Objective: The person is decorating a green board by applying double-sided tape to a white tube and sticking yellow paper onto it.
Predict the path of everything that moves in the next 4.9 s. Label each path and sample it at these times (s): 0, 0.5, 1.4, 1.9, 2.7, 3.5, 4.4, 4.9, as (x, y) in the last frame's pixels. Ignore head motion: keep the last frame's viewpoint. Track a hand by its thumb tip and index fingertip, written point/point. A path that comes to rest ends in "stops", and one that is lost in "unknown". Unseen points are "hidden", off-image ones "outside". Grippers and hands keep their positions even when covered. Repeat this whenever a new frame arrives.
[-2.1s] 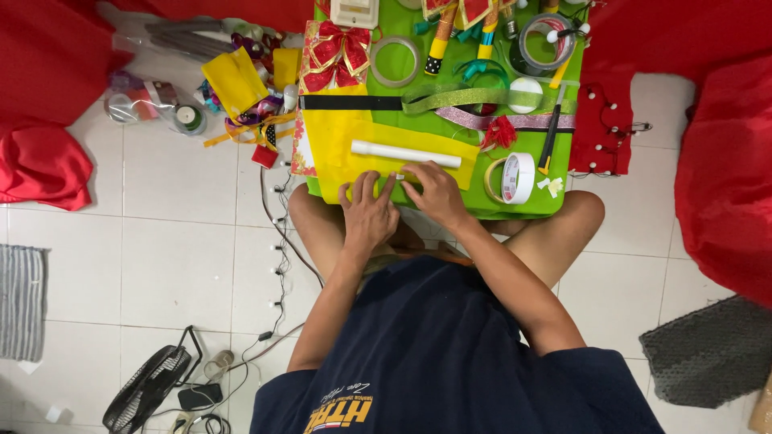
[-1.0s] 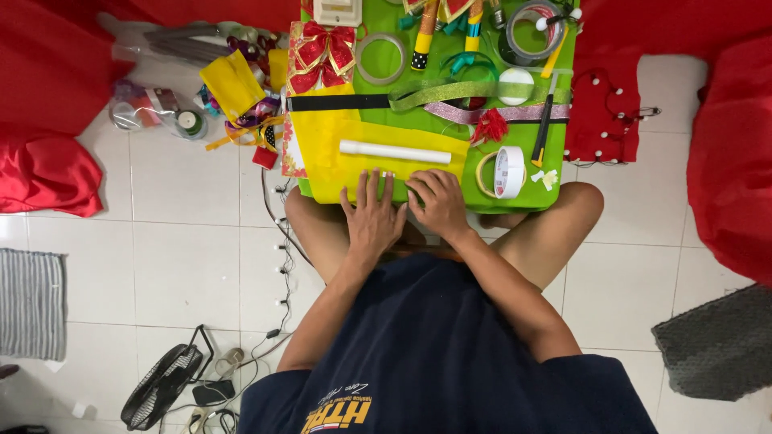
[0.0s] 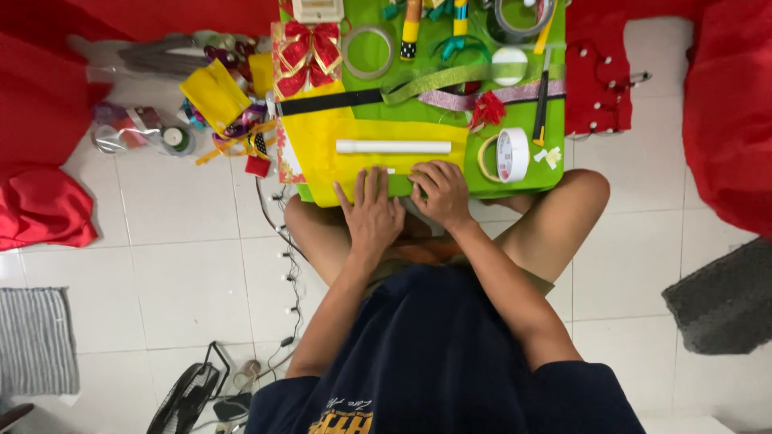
yellow paper strip: (396, 151) (395, 150) (396, 149) (398, 152) (405, 177) stops
small white piece of double-sided tape: (390, 171) (388, 169) (389, 171) (389, 171) (405, 200) stops
left hand: (395, 199)/(386, 170) (396, 199)/(383, 169) (393, 201)/(377, 168) (393, 232)/(405, 227) (399, 204)/(402, 207) (405, 198)/(404, 210) stops
right hand: (413, 183)/(411, 178) (408, 187)/(386, 173) (411, 183)/(398, 164) (401, 188)/(401, 173) (421, 199)/(416, 198) (408, 196)/(408, 198) stops

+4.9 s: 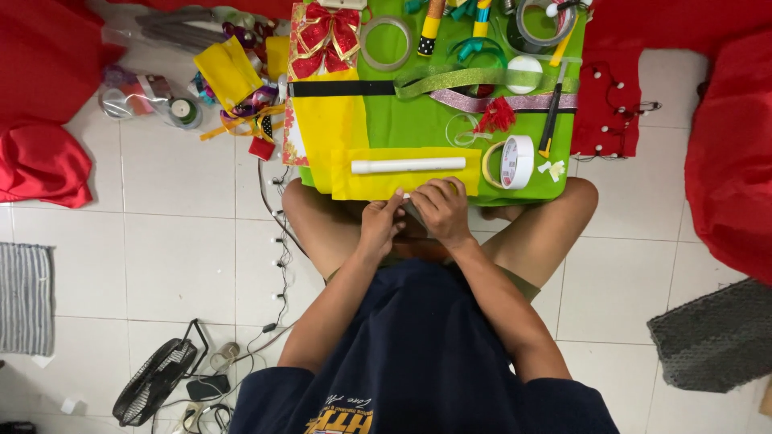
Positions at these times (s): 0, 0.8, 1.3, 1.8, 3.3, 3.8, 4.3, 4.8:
left hand: (403, 188)/(407, 202) (397, 188)/(391, 191) (401, 188)/(394, 191) (402, 188)/(395, 190) (405, 185)/(398, 183) stops

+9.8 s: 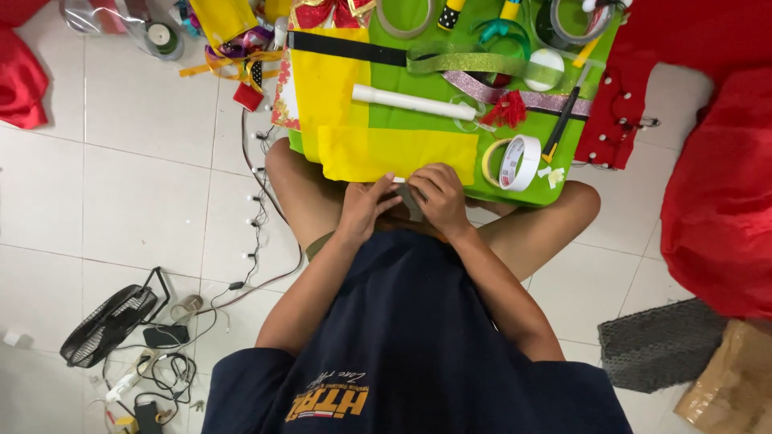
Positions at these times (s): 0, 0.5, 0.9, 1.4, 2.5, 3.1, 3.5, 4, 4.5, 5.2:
left hand: (394, 172)/(385, 170) (404, 175)/(397, 177) (404, 176)/(402, 183) (402, 175)/(405, 171) (409, 168)/(407, 170) stops
right hand: (408, 180)/(409, 181) (411, 178)/(410, 178) (409, 172)/(410, 179) (412, 170)/(412, 171) (419, 169)/(420, 170) stops

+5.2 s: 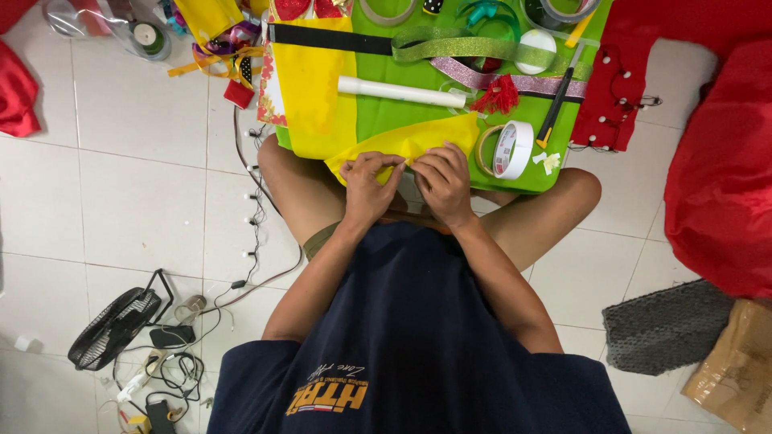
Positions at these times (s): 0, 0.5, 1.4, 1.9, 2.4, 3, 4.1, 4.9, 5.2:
white tube: (402, 93) (402, 93) (402, 93) (402, 93) (402, 93) (402, 93) (402, 93) (360, 84) (362, 138)
left hand: (401, 165)/(401, 163) (401, 168)/(403, 165) (395, 169)/(400, 169) (387, 168)/(397, 165) (383, 168)/(395, 164) (383, 167)/(393, 162) (375, 156)/(390, 153) (321, 87)/(350, 79) (339, 138)/(349, 129)
right hand: (414, 163)/(410, 165) (419, 164)/(417, 166) (413, 167)/(407, 165) (413, 163)/(408, 165) (410, 156)/(405, 157) (407, 152)/(410, 152) (559, 173)/(559, 170) (520, 188)/(532, 180) (457, 182)/(462, 170)

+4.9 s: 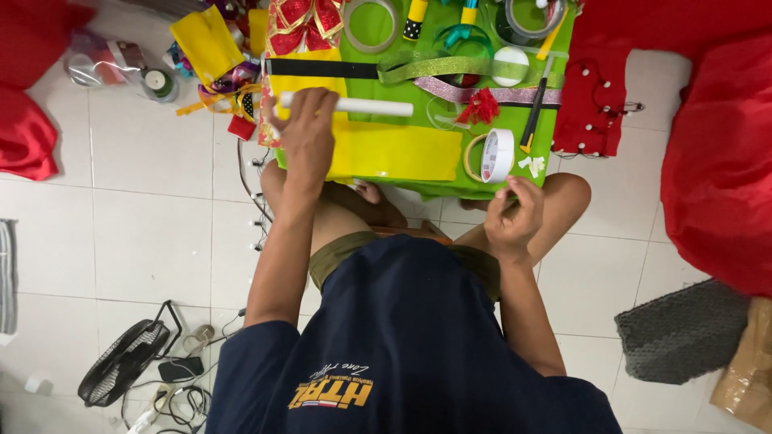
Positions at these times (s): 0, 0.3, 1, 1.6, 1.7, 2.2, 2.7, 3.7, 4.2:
white tube: (346, 105) (351, 153) (378, 157) (384, 147) (383, 149) (389, 152) (390, 151) (396, 143) (393, 157)
left hand: (311, 109)/(336, 100) (330, 154)/(338, 145) (337, 168)/(341, 118) (333, 159)/(343, 118) (335, 160)/(343, 123) (336, 154)/(349, 133) (349, 169)/(354, 160) (345, 152)/(358, 134) (351, 161)/(359, 144)
right hand: (502, 188)/(512, 179) (443, 188)/(446, 175) (417, 172)/(416, 155) (417, 160)/(419, 145) (419, 161)/(418, 146) (419, 162)/(419, 142) (411, 160)/(408, 147) (447, 176)/(445, 164) (431, 176)/(423, 170)

